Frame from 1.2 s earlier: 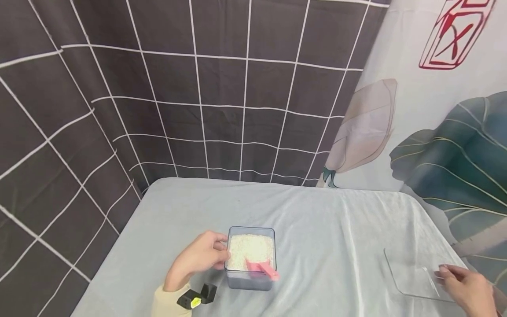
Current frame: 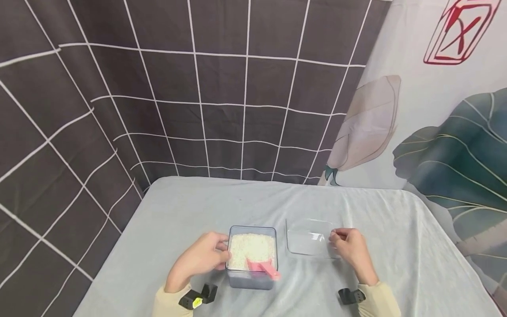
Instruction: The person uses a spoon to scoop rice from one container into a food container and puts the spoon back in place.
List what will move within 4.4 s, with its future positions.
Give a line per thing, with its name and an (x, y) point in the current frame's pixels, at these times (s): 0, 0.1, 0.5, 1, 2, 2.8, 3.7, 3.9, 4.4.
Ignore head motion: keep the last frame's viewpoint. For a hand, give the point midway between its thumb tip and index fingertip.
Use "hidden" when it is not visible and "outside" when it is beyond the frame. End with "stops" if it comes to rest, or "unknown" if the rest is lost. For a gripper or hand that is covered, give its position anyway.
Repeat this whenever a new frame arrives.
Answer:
pink plastic scoop: (265, 268) (265, 268) (265, 268) (265, 268) (263, 268) (271, 258) (271, 255) stops
right hand: (337, 237) (336, 237) (331, 238) (326, 231) (278, 285) (289, 263) (296, 259) stops

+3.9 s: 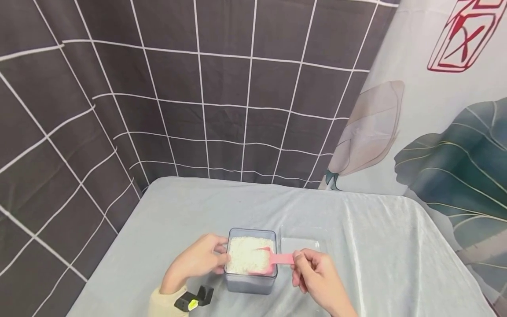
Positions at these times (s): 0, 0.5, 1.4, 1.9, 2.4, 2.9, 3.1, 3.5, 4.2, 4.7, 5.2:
pink plastic scoop: (272, 259) (272, 258) (274, 255) (276, 252) (279, 248) (282, 244) (286, 243) (300, 239) (321, 233) (318, 239) (318, 243)
right hand: (298, 265) (299, 262) (303, 255) (306, 254) (311, 252) (315, 252) (319, 252) (334, 249) (352, 243) (347, 245) (346, 246)

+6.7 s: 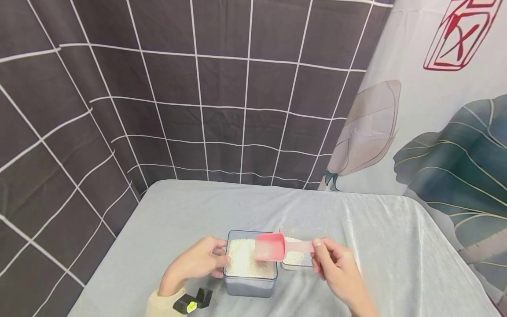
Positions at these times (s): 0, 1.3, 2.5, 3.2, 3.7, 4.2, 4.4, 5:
pink plastic scoop: (284, 247) (258, 252) (295, 235) (326, 240) (328, 248) (333, 243) (333, 239) (322, 234)
right hand: (320, 252) (287, 262) (329, 250) (358, 251) (354, 256) (356, 247) (358, 241) (353, 235)

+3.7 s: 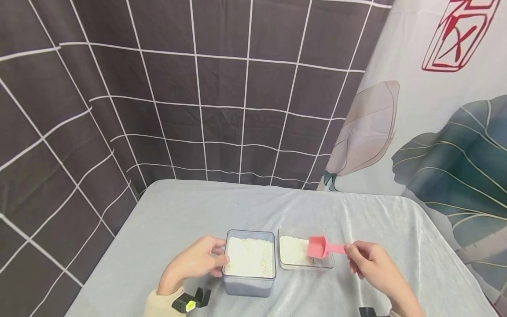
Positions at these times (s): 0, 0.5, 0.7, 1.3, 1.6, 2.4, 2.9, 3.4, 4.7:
pink plastic scoop: (326, 247) (332, 242) (332, 238) (320, 234) (294, 244) (262, 260) (256, 261) (258, 258) (276, 246)
right hand: (353, 256) (355, 246) (356, 241) (351, 234) (326, 241) (286, 260) (280, 264) (284, 255) (304, 245)

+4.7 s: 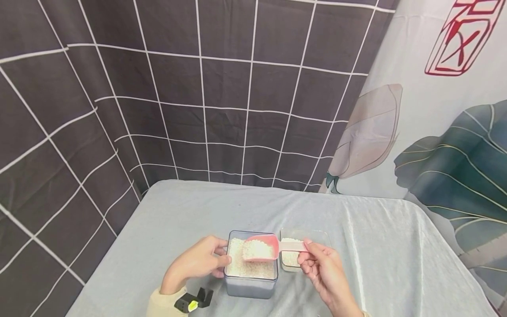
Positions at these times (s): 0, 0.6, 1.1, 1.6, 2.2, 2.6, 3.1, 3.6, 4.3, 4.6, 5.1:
pink plastic scoop: (278, 247) (308, 236) (343, 235) (344, 241) (346, 236) (331, 236) (298, 243) (275, 252) (258, 263) (257, 262) (265, 254)
right hand: (306, 246) (340, 239) (373, 238) (374, 239) (376, 238) (364, 237) (330, 243) (302, 256) (282, 268) (284, 264) (292, 254)

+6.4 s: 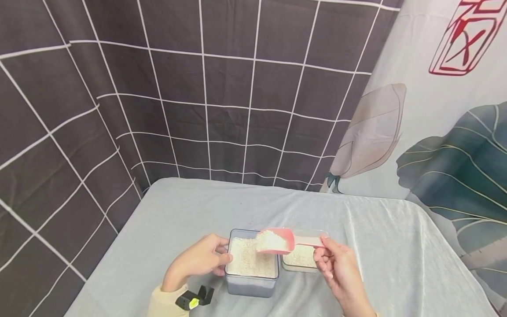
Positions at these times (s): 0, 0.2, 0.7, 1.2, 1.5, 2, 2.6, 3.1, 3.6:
pink plastic scoop: (292, 240) (309, 234) (338, 233) (351, 241) (353, 243) (347, 239) (318, 240) (291, 247) (277, 257)
right hand: (325, 245) (340, 240) (370, 237) (382, 240) (381, 241) (377, 241) (352, 238) (324, 249) (304, 259)

